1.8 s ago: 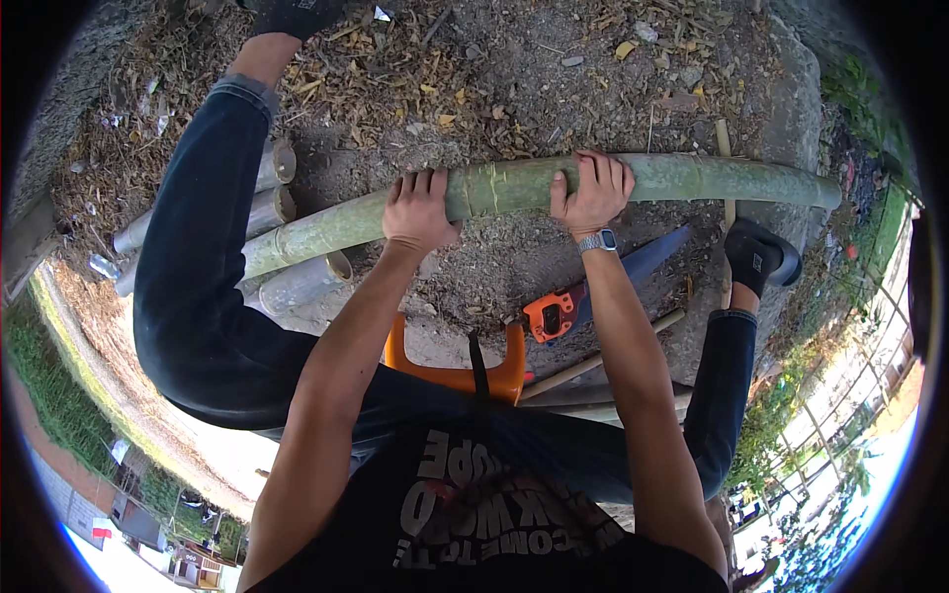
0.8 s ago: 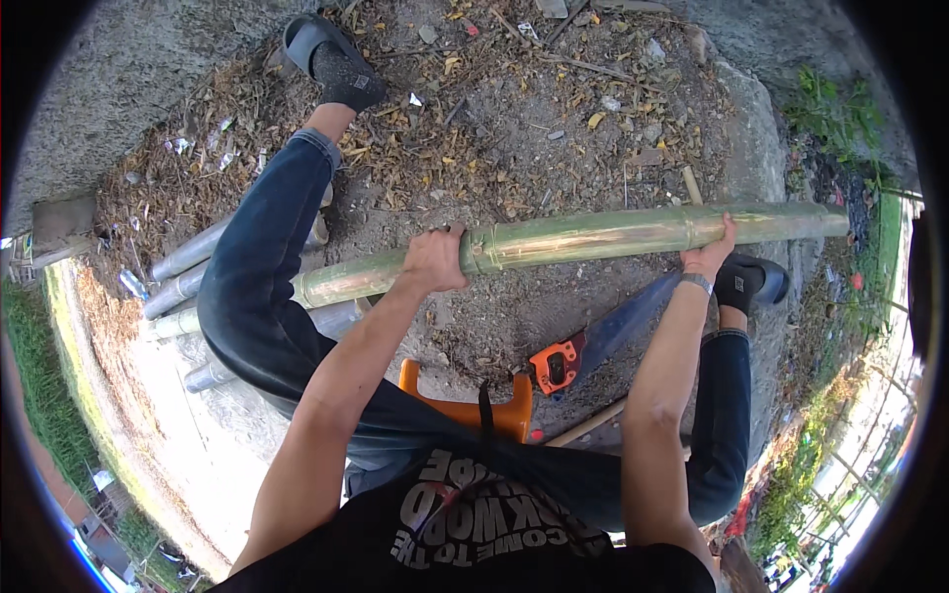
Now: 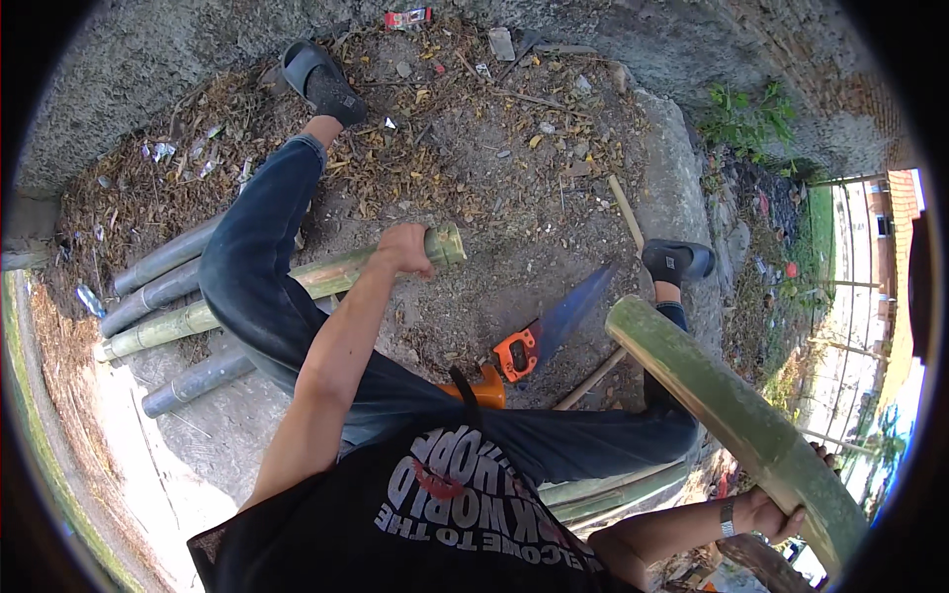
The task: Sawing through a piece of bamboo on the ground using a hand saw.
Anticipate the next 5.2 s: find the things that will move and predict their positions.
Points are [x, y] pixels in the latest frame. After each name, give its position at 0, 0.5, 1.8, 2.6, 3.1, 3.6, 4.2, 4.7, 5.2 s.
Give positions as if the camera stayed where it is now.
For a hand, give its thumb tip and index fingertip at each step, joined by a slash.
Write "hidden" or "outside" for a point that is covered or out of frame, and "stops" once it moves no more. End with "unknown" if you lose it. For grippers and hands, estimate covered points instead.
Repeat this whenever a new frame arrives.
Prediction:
long pale green bamboo pole: [308, 280] [315, 288] [330, 289] [541, 235] [523, 212] [529, 213] [552, 214] stops
shorter green bamboo section: [749, 423] [728, 580] [644, 475] stops
hand saw with orange handle: [549, 329] [549, 329] [549, 329] [549, 329] [549, 329] [546, 329] [545, 332] [545, 330] [587, 314]
left hand: [428, 272]/[424, 235] [426, 277]/[427, 239] [442, 280]/[439, 239] [463, 252]/[431, 204] [441, 265]/[428, 211] [404, 261]/[400, 224] [438, 252]/[436, 209] [456, 258]/[455, 209] [437, 252]/[429, 213]

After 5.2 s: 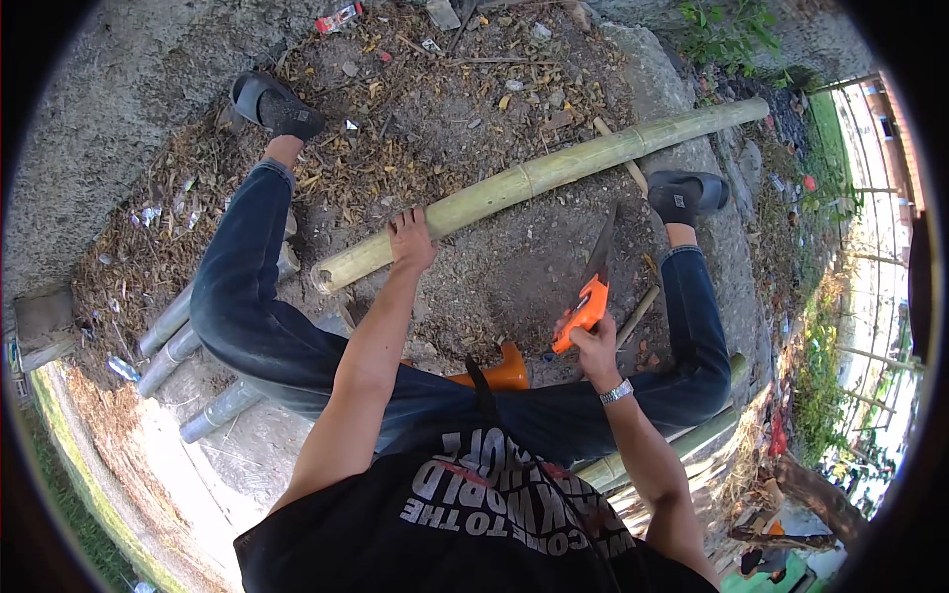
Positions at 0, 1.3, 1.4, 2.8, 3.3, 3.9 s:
long pale green bamboo pole: [541, 175] [540, 172] [540, 171] [512, 182] [509, 188] [518, 179]
hand saw with orange handle: [596, 274] [527, 225] [529, 223] [563, 205] [619, 204] [598, 200]
left hand: [435, 240]/[417, 204] [452, 228]/[446, 184] [452, 229]/[445, 184] [405, 252]/[392, 217] [522, 284]/[539, 255] [504, 250]/[506, 212]
right hand: [566, 328]/[570, 312] [537, 279]/[541, 277] [538, 278]/[541, 276] [580, 253]/[585, 251] [623, 250]/[623, 245] [607, 251]/[608, 246]

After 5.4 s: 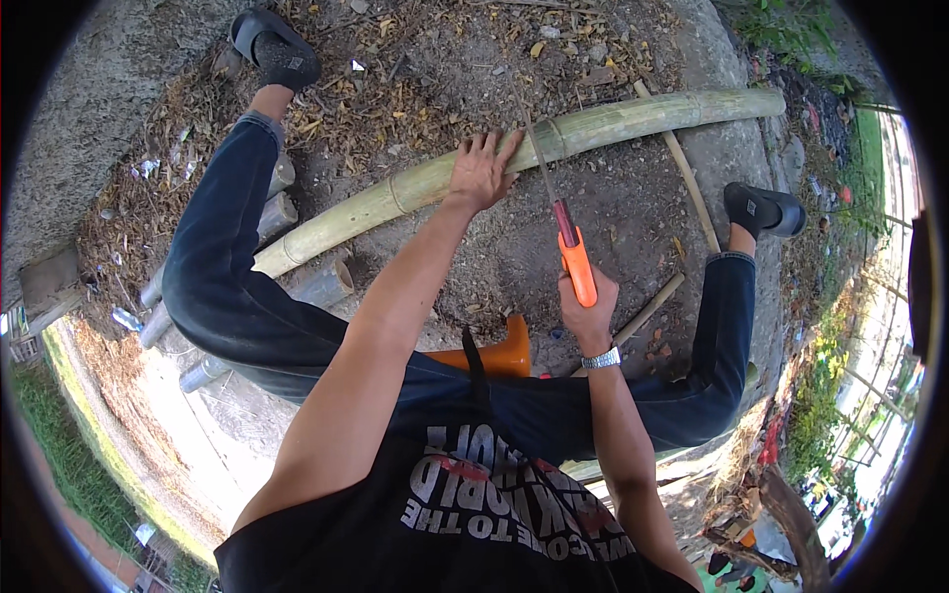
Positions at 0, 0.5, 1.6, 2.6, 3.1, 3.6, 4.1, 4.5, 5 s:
hand saw with orange handle: [558, 205] [553, 201] [569, 235] [538, 176] [556, 208] [577, 290] [588, 317] [564, 219] [517, 92]
left hand: [512, 170]/[521, 124] [514, 170]/[514, 124] [505, 181]/[491, 141] [510, 178]/[499, 135] [504, 178]/[491, 138] stops
right hand: [564, 271]/[567, 271] [560, 272]/[565, 277] [574, 300]/[573, 301] [550, 248]/[557, 257] [564, 286]/[570, 295] [579, 349]/[584, 358] [586, 377]/[589, 382] [569, 293]/[573, 296] [528, 167]/[540, 178]

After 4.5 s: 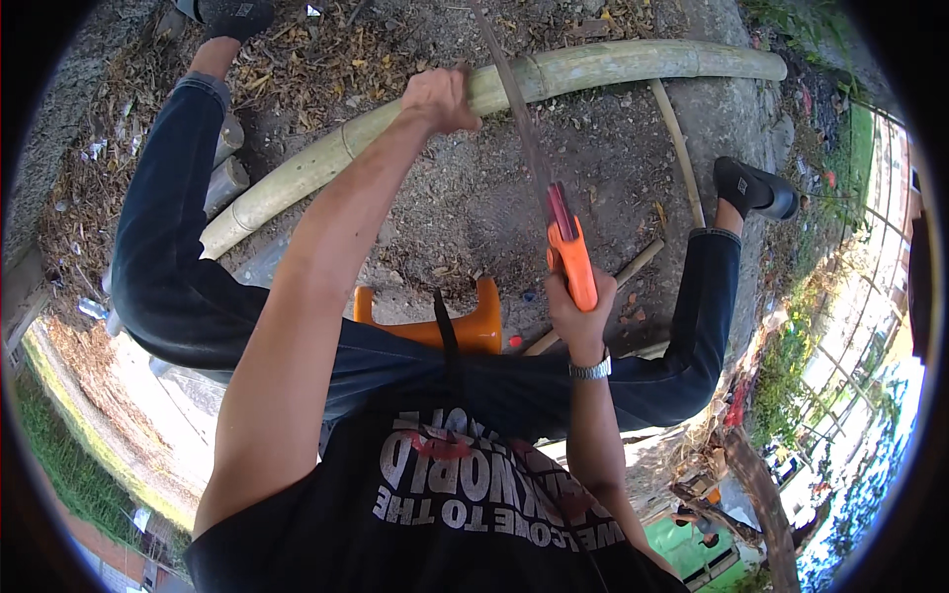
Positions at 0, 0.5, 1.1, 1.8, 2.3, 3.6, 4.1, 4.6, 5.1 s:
long pale green bamboo pole: [482, 90] [479, 99] [474, 105] [467, 109] [471, 112] [490, 97] [495, 93] [487, 94] [492, 100]
hand saw with orange handle: [550, 185] [506, 39] [541, 180] [530, 216] [515, 145] [520, 239] [532, 267] [513, 218] [508, 169]
left hand: [475, 115]/[461, 76] [475, 114]/[465, 78] [478, 129]/[457, 81] [462, 136]/[448, 90] [459, 140]/[447, 95] [454, 137]/[439, 90] [448, 134]/[436, 84] [448, 127]/[431, 83] [452, 130]/[437, 88]
right hand: [551, 268]/[554, 271] [513, 126]/[525, 138] [542, 269]/[545, 266] [537, 299]/[542, 302] [523, 233]/[532, 240] [519, 305]/[525, 306] [538, 329]/[543, 328] [517, 299]/[525, 287] [527, 250]/[537, 255]

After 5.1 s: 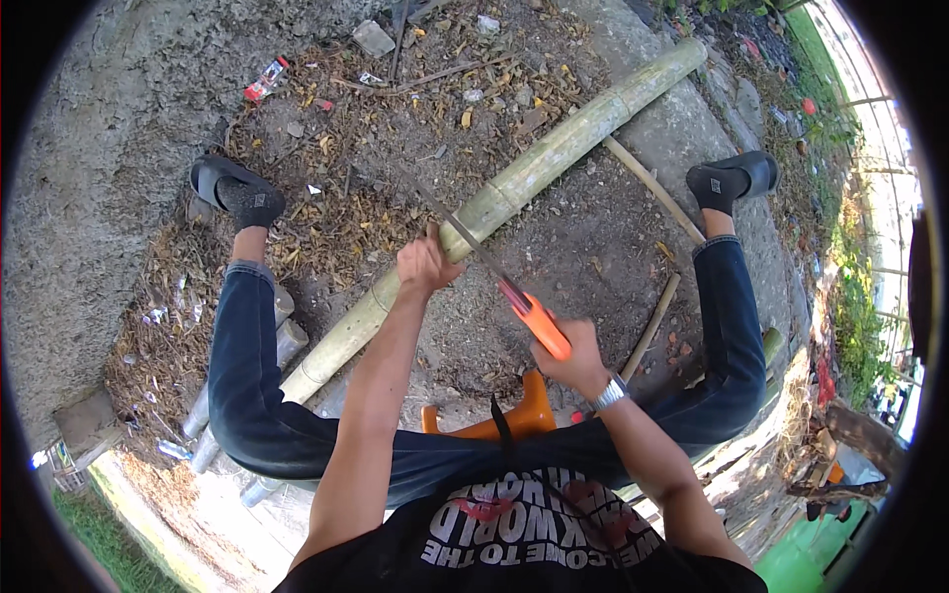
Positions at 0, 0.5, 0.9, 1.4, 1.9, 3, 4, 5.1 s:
long pale green bamboo pole: [477, 219] [476, 223] [479, 225] [475, 214] [465, 222] [456, 229] [452, 217] [460, 236]
hand saw with orange handle: [501, 279] [483, 247] [489, 251] [490, 245] [563, 221] [576, 357] [494, 253] [547, 301]
left hand: [455, 257]/[431, 225] [461, 260]/[438, 226] [465, 259]/[446, 218] [464, 249]/[443, 211] [465, 250]/[438, 217] [466, 247]/[440, 212] [468, 232]/[429, 211] [465, 255]/[441, 229]
right hand: [538, 338]/[549, 339] [521, 318]/[530, 318] [528, 321]/[539, 320] [529, 304]/[538, 303] [575, 298]/[588, 301] [595, 419]/[603, 426] [528, 315]/[536, 316] [573, 364]/[578, 367]

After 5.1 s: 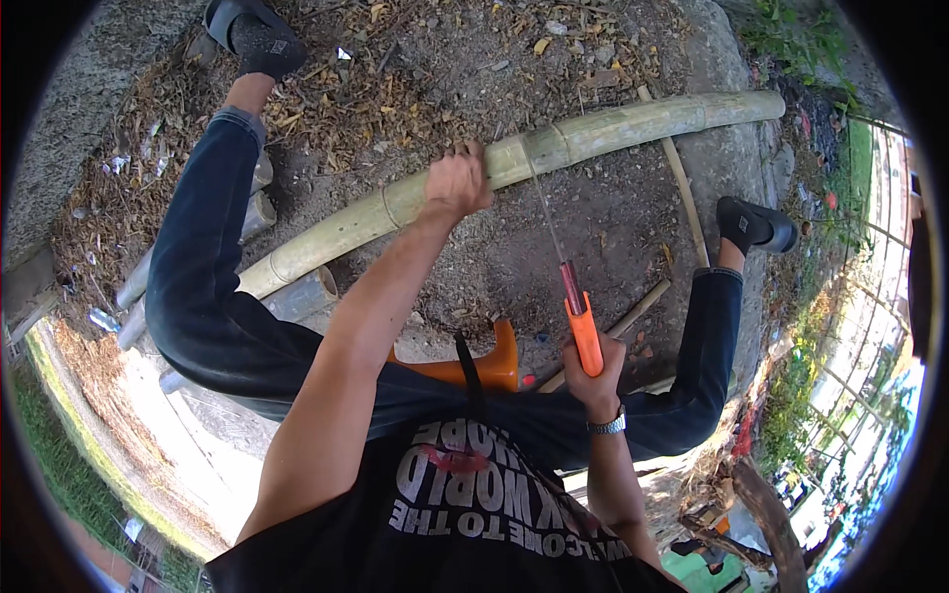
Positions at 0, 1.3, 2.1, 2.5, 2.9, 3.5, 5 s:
long pale green bamboo pole: [500, 163] [508, 161] [548, 165] [588, 159] [588, 159] [509, 163] [514, 161]
hand saw with orange handle: [564, 262] [568, 326] [619, 284] [698, 304] [667, 311] [559, 241] [546, 244]
left hand: [484, 186]/[469, 150] [480, 194]/[461, 152] [480, 181]/[455, 127] unknown
right hand: [569, 334]/[572, 338] [572, 377]/[573, 388] [600, 362]/[598, 362] [636, 388]/[635, 382] [622, 379]/[622, 379] [565, 310]/[568, 311] [549, 325]/[554, 330]

